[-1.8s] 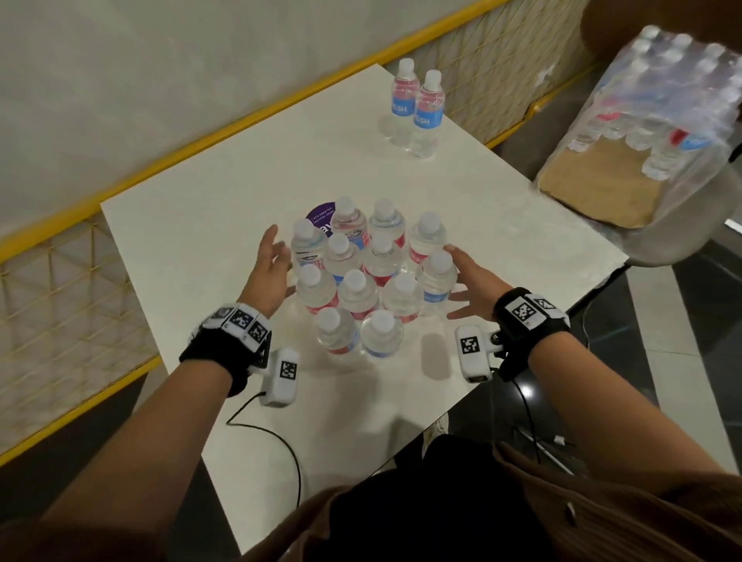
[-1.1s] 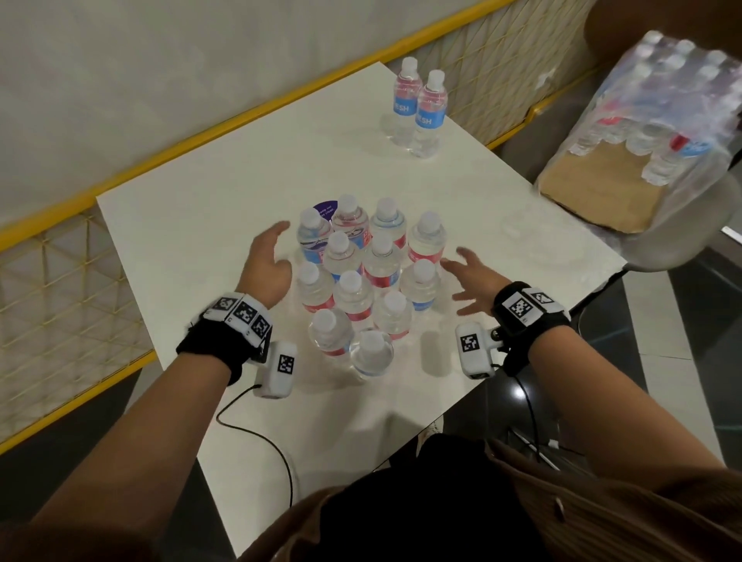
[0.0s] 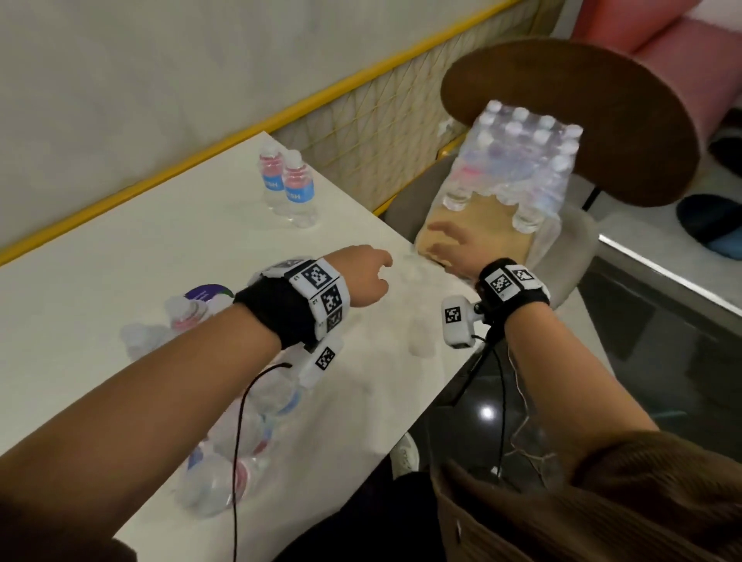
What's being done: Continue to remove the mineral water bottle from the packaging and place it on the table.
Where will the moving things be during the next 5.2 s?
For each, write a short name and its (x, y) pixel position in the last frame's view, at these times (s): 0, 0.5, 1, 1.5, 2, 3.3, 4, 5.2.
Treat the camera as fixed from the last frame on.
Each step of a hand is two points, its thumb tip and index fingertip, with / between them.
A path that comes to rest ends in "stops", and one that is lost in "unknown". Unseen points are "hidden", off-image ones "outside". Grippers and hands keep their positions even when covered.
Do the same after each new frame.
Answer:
clear plastic bottle packaging with cardboard base: (499, 191) (499, 191) (510, 180) (510, 172) (509, 187) (509, 187) (509, 187) (503, 181)
small water bottle: hidden hidden hidden (480, 168) (458, 218) (425, 219) (314, 289) hidden
small water bottle: hidden hidden hidden (562, 169) (562, 169) (467, 228) (333, 374) hidden
left hand: (385, 279)/(389, 257) (456, 220)/(463, 199) (464, 204)/(468, 189) (465, 200)/(465, 176) (469, 222)/(468, 193) (424, 218)/(428, 198) (318, 274)/(325, 269) (472, 175)/(479, 149)
right hand: (423, 245)/(420, 224) (468, 200)/(462, 182) (491, 188)/(476, 196) (490, 189)/(502, 171) (462, 201)/(458, 195) (460, 233)/(459, 211) (340, 406)/(295, 391) (502, 169)/(507, 170)

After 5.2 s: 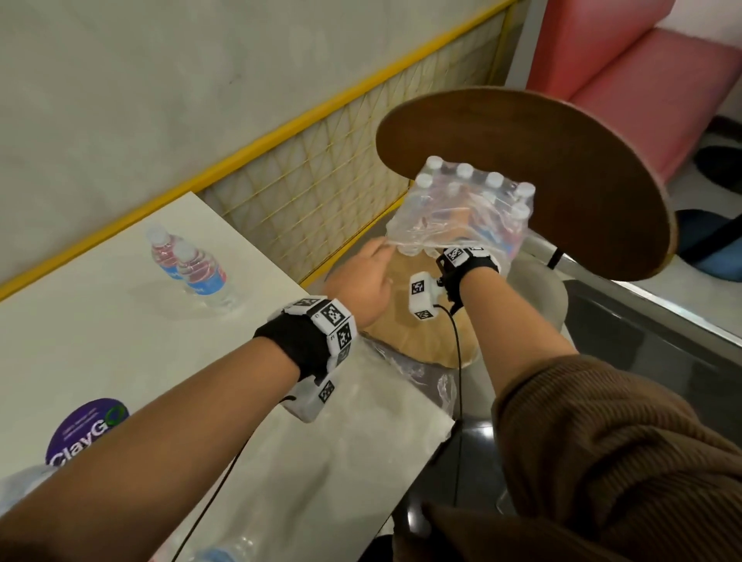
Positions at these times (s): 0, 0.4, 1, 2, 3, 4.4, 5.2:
small water bottle: hidden hidden (374, 322) (375, 323) (212, 434) (229, 428) (229, 428)
small water bottle: hidden hidden (476, 235) (477, 240) (207, 503) (196, 517) (191, 531)
left hand: (387, 273)/(397, 238) (379, 295)/(387, 258) (378, 339)/(373, 301) (377, 339)/(370, 295) (196, 513)/(169, 461) (118, 472)/(117, 412) outside/(75, 495)

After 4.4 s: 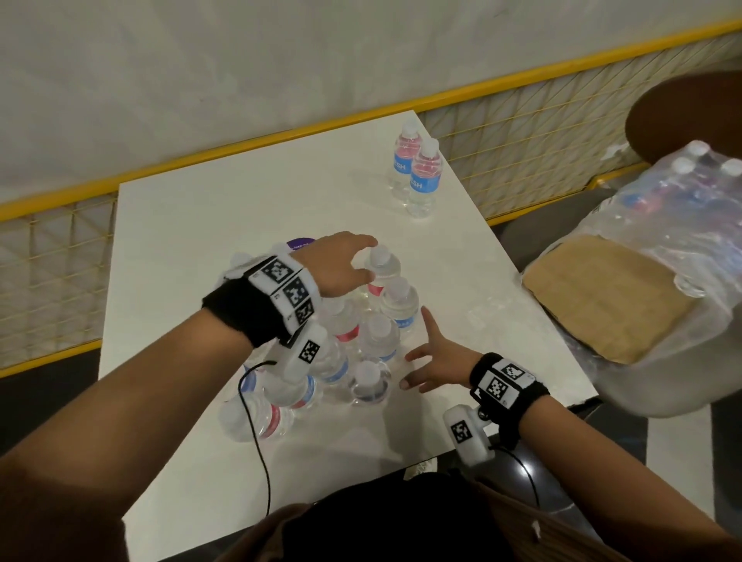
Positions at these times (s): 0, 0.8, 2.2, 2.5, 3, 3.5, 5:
clear plastic bottle packaging with cardboard base: (643, 255) (643, 255) (643, 255) (643, 255) (643, 255) (643, 255) (655, 268)
small water bottle: (378, 340) (375, 345) (372, 347) (368, 346) (370, 357) hidden hidden
left hand: (373, 271)/(376, 235) (337, 319)/(338, 274) (287, 270)/(277, 223) (341, 295)/(339, 253) (393, 322)/(388, 304) (533, 306)/(520, 277) (597, 231)/(618, 242)
right hand: (399, 387)/(422, 305) (376, 393)/(391, 304) (367, 385)/(395, 311) (358, 383)/(394, 309) (381, 379)/(394, 308) (594, 246)/(609, 217) (626, 253)/(629, 263)

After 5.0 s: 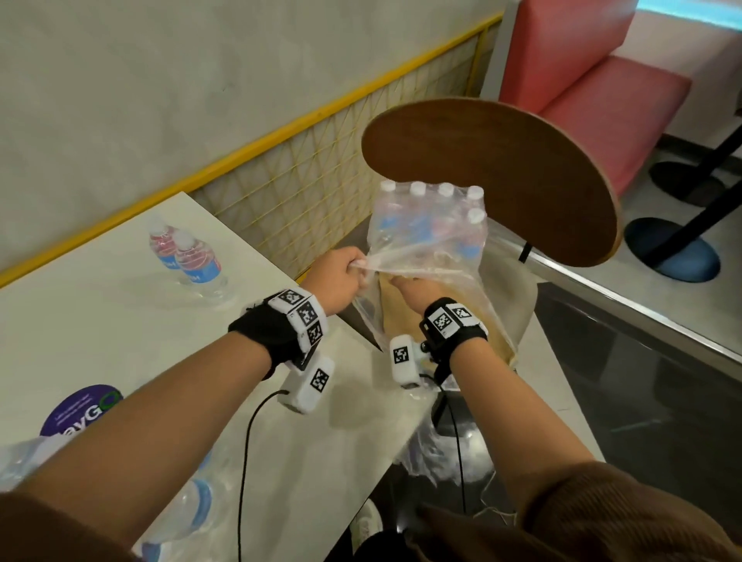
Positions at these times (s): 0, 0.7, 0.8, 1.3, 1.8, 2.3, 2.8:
small water bottle: hidden hidden (433, 267) (401, 313) (399, 315) (370, 303) (332, 302)
small water bottle: (470, 238) (470, 238) (470, 238) (470, 238) (478, 230) (415, 300) (370, 366)
left hand: (355, 271)/(368, 279) (359, 282)/(386, 285) (363, 281)/(383, 270) (420, 306)/(407, 291) (416, 308)/(404, 297) (385, 293)/(378, 277) (327, 296)/(337, 273)
right hand: (393, 274)/(405, 276) (418, 293)/(446, 269) (405, 293)/(426, 280) (425, 299)/(419, 286) (448, 285)/(464, 252) (409, 315)/(412, 291) (384, 385)/(354, 336)

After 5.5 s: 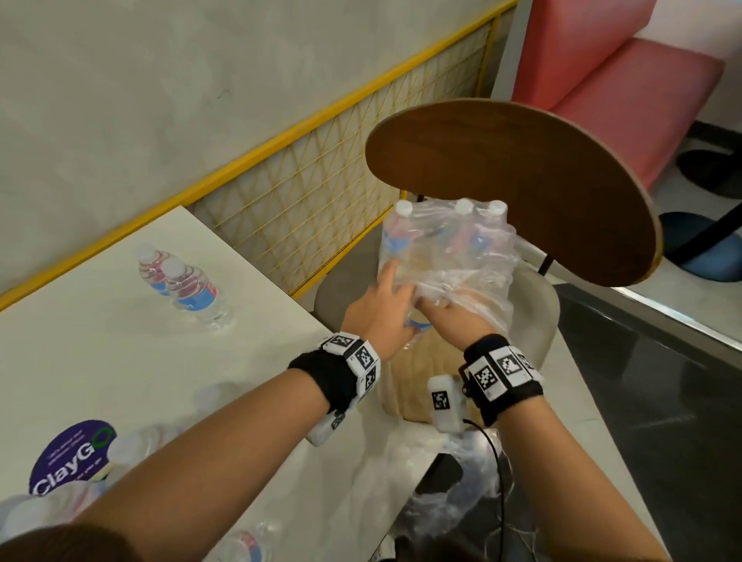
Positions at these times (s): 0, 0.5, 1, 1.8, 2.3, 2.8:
clear plastic bottle packaging with cardboard base: (446, 295) (448, 294) (442, 293) (438, 323) stops
small water bottle: (414, 322) (414, 326) (402, 322) (344, 392) (286, 375) (280, 398)
small water bottle: (459, 229) (446, 248) (435, 264) (386, 419) (268, 449) (259, 456)
left hand: (418, 319)/(412, 295) (405, 314)/(411, 297) (397, 309)/(405, 289) (346, 395)/(328, 362) (281, 392)/(277, 371) (262, 395)/(279, 368)

